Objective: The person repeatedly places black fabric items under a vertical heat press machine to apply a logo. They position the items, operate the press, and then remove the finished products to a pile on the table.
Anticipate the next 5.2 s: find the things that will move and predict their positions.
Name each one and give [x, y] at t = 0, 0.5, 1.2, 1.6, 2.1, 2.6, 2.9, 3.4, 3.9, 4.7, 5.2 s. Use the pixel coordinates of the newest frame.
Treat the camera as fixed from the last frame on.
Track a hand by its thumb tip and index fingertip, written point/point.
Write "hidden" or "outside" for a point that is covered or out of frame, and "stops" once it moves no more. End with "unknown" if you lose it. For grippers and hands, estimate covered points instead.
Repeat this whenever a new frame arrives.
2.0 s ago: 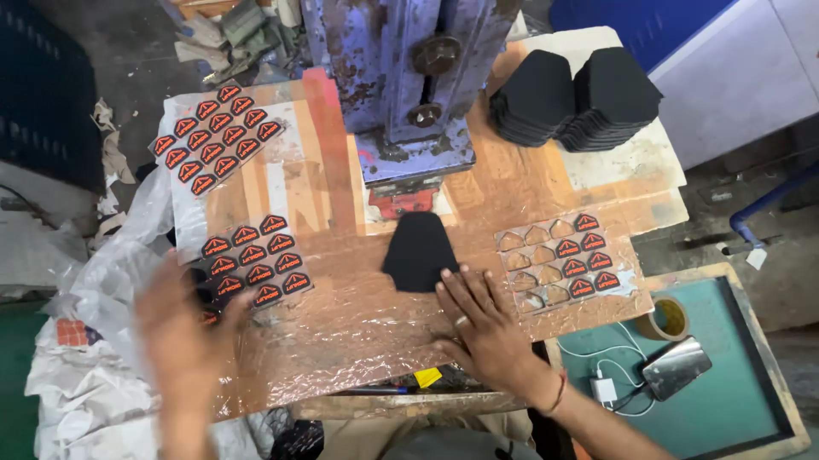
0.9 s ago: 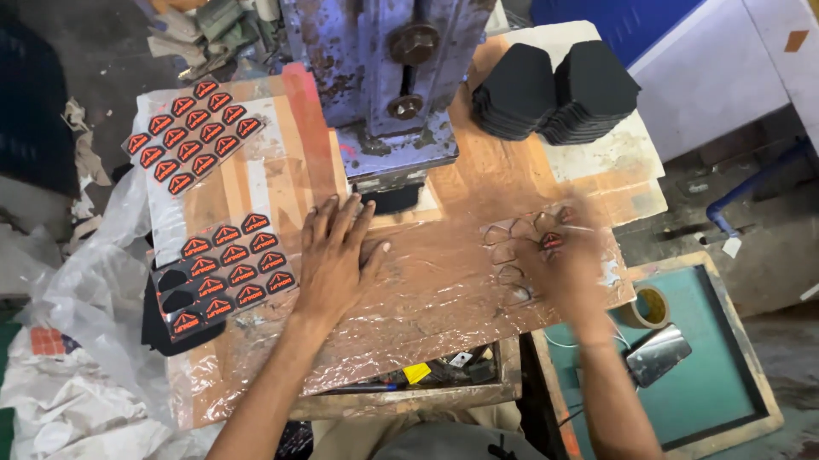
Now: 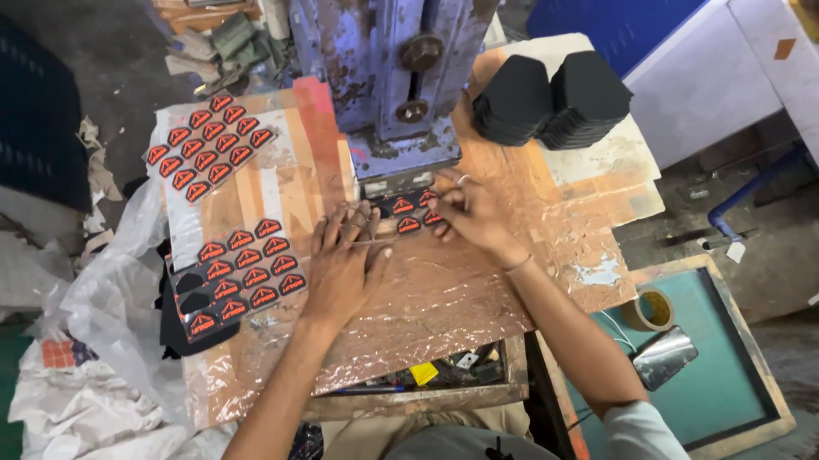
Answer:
clear sheet with few orange logos: [390, 204] [384, 208] [384, 207] [382, 204] [382, 204] [382, 204] [382, 204] [382, 204] [389, 210] [251, 299] [242, 296]
clear sheet with many orange logos: [239, 279] [239, 279] [239, 279] [221, 303] [393, 272] [448, 431] [496, 236] [515, 238] [554, 241] stops
black fabric piece: [202, 322] [202, 322] [202, 322] [178, 339] [353, 271] [362, 279] [318, 268] hidden hidden hidden hidden
black fabric piece: [406, 204] [406, 204] [406, 204] [406, 204] [406, 204] [406, 204] [406, 204] [406, 204] [389, 200] [239, 258] [239, 261]
black fabric piece: hidden hidden hidden hidden hidden hidden hidden hidden hidden [421, 258] [397, 203]
left hand: [387, 250]/[374, 211] [381, 252]/[372, 214] [382, 257]/[371, 218] [194, 348]/[156, 340] [348, 312]/[297, 249] [381, 241]/[381, 265] [370, 312]/[374, 283] [338, 209]/[292, 162] [385, 200]/[365, 163] [261, 303]/[238, 292] [393, 248]/[374, 202]
right hand: [434, 205]/[436, 174] [430, 214]/[431, 181] [431, 220]/[432, 182] [470, 290]/[469, 258] [418, 286]/[412, 272] [477, 414]/[449, 409] [534, 235]/[541, 217] [556, 231]/[564, 215] [528, 144]/[545, 103] [448, 338]/[446, 291] [420, 256]/[421, 202]

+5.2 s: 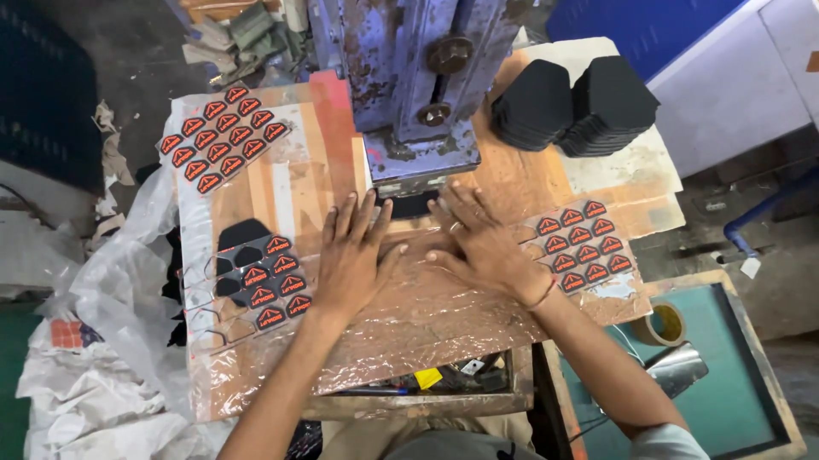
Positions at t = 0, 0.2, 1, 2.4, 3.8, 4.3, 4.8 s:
clear sheet with few orange logos: [250, 291] [250, 291] [250, 291] [250, 291] [392, 313] [519, 279] [512, 254]
clear sheet with many orange logos: [571, 249] [571, 249] [587, 257] [437, 221] stops
black fabric piece: [248, 256] [248, 256] [248, 256] [248, 256] [388, 296] [372, 281] hidden
left hand: [403, 249]/[386, 202] [403, 250]/[387, 205] [402, 253]/[387, 209] [395, 250]/[390, 213] [385, 262]/[380, 278] [412, 312]/[413, 286] [283, 257]/[249, 213]
right hand: [429, 258]/[433, 203] [428, 259]/[433, 202] [634, 260]/[645, 255] [477, 227]/[485, 191] [417, 286]/[411, 275] [554, 258]/[551, 254] [552, 241]/[560, 220]

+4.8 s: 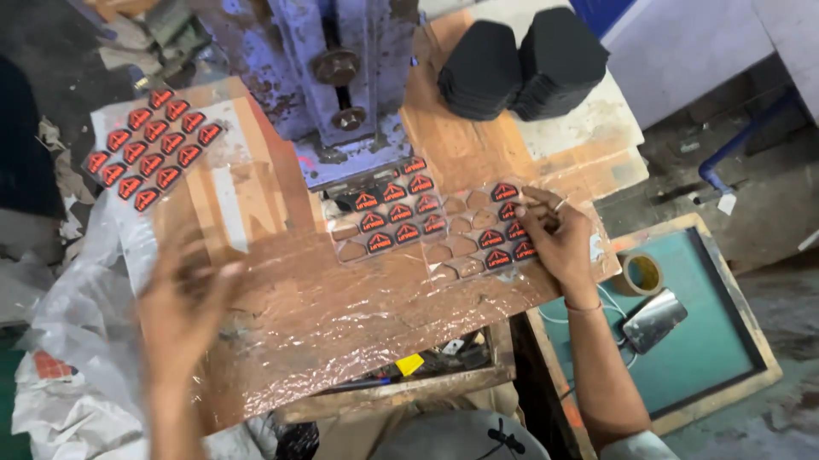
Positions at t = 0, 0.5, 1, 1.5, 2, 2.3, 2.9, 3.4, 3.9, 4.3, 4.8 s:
clear sheet with few orange logos: [477, 233] [517, 229] [517, 229] [517, 229] [517, 229] [517, 229] [581, 241] [338, 257] [337, 174] [336, 179] [338, 184]
clear sheet with many orange logos: [384, 215] [384, 209] [300, 297] [202, 303] stops
black fabric piece: [365, 197] [360, 188] [263, 258] [181, 251] stops
black fabric piece: hidden hidden [482, 59] [385, 221] [356, 191] stops
left hand: [236, 266]/[193, 225] [372, 194]/[349, 157] [283, 294]/[268, 266] [216, 267]/[126, 233] [356, 232]/[338, 190] [358, 236]/[340, 195] [356, 237]/[338, 195] [358, 241]/[340, 194] [361, 241]/[335, 194] [356, 242]/[335, 199] [357, 245]/[337, 201]
right hand: [519, 213]/[526, 191] [522, 155]/[539, 113] [504, 105]/[513, 91] [411, 314]/[409, 250] [394, 230]/[385, 183] [391, 228]/[386, 187] [598, 243]/[627, 230] [387, 257]/[385, 218] [396, 183]/[403, 153] [400, 194]/[407, 157] [399, 196]/[398, 158]

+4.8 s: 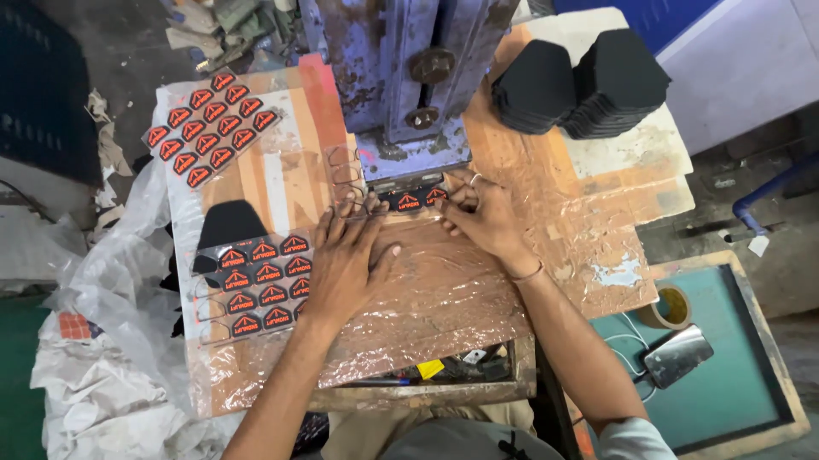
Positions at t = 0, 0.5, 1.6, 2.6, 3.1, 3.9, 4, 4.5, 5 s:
clear sheet with few orange logos: [386, 187] [389, 186] [389, 186] [389, 186] [397, 187] [226, 272] stops
clear sheet with many orange logos: [255, 287] [255, 287] [371, 414] [522, 252] [566, 247] stops
black fabric piece: [232, 238] [232, 238] [376, 255] hidden hidden hidden hidden hidden hidden
black fabric piece: [409, 199] [409, 199] [409, 199] [409, 199] [415, 196] [221, 261] stops
black fabric piece: hidden hidden hidden hidden hidden [415, 198] [406, 186] stops
left hand: [396, 248]/[381, 203] [357, 254]/[337, 205] [381, 234]/[370, 231] [395, 241]/[374, 205] [392, 216]/[402, 197] [361, 255]/[334, 214] [392, 229]/[365, 178] [401, 230]/[379, 184] [397, 229]/[380, 189]
right hand: [440, 204]/[441, 167] [464, 238]/[462, 222] [395, 439]/[397, 440] [552, 220]/[560, 196] [541, 134]/[559, 92] [428, 281]/[433, 222] [415, 252]/[419, 195] [427, 230]/[429, 190] [423, 235]/[422, 186]

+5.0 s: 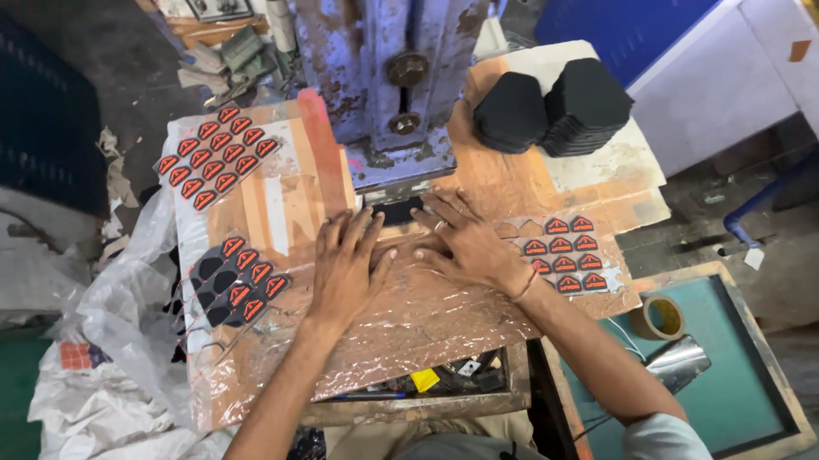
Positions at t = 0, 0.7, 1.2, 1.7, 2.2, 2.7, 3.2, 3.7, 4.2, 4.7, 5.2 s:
clear sheet with few orange logos: [230, 296] [230, 296] [230, 296] [230, 296] [230, 296] [223, 305] [364, 308] [408, 350] [500, 238] [501, 245] [541, 250]
clear sheet with many orange logos: [550, 257] [532, 275] [413, 216] [414, 219] [416, 221] [414, 219] [414, 219] [414, 219] [414, 219] [414, 219] [404, 224]
black fabric piece: [225, 285] [225, 285] [225, 285] [225, 285] [225, 285] [207, 293] [356, 293] [391, 291] [304, 283] hidden hidden
left hand: [394, 252]/[378, 215] [394, 259]/[377, 217] [385, 256]/[375, 220] [382, 258]/[380, 226] [383, 259]/[381, 227] [222, 299]/[161, 265] [369, 303]/[325, 259] [387, 268]/[368, 296] [337, 315]/[354, 284] [328, 248]/[287, 206] [392, 217]/[360, 167]
right hand: [419, 257]/[417, 211] [580, 258]/[583, 244] [455, 206]/[454, 178] [454, 212]/[451, 181] [454, 215]/[451, 184] [490, 262]/[487, 237] [407, 307]/[402, 291] [447, 357]/[452, 349] [546, 254]/[546, 237] [540, 250]/[545, 227] [535, 183]/[549, 148]

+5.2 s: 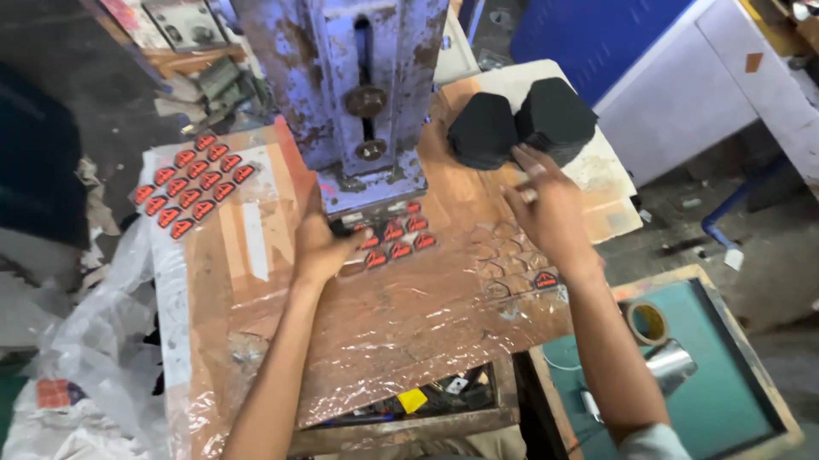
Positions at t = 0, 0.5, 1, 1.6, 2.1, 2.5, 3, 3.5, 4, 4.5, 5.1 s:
clear sheet with few orange logos: [516, 262] [516, 262] [516, 262] [516, 262] [516, 262] [558, 268] [362, 264] [357, 209] [351, 208] [353, 210] [350, 220]
clear sheet with many orange logos: [381, 236] [298, 312] [225, 318] [225, 318] [225, 318] [225, 318] [225, 318] [225, 318] [225, 318] [225, 318] [221, 332]
black fabric piece: [358, 229] [267, 290] [199, 292] [199, 292] [199, 292] [199, 292] [199, 292] [199, 292] [199, 292] [199, 292] [192, 306]
black fabric piece: hidden [467, 116] [383, 239] [367, 225] stops
left hand: [370, 230]/[334, 182] [283, 326]/[260, 285] [230, 295]/[157, 269] [366, 268]/[346, 228] [370, 269]/[357, 235] [375, 274]/[361, 237] [371, 277]/[358, 235] [376, 274]/[351, 230] [377, 274]/[347, 229] [378, 276]/[348, 229] [198, 316]/[118, 290]
right hand: [506, 187]/[517, 152] [507, 140]/[502, 138] [407, 317]/[403, 258] [396, 274]/[392, 227] [434, 282]/[437, 256] [601, 268]/[600, 259] [418, 259]/[409, 257] [409, 203]/[408, 204] [409, 206]/[412, 204] [411, 206]/[413, 205] [458, 268]/[450, 254]

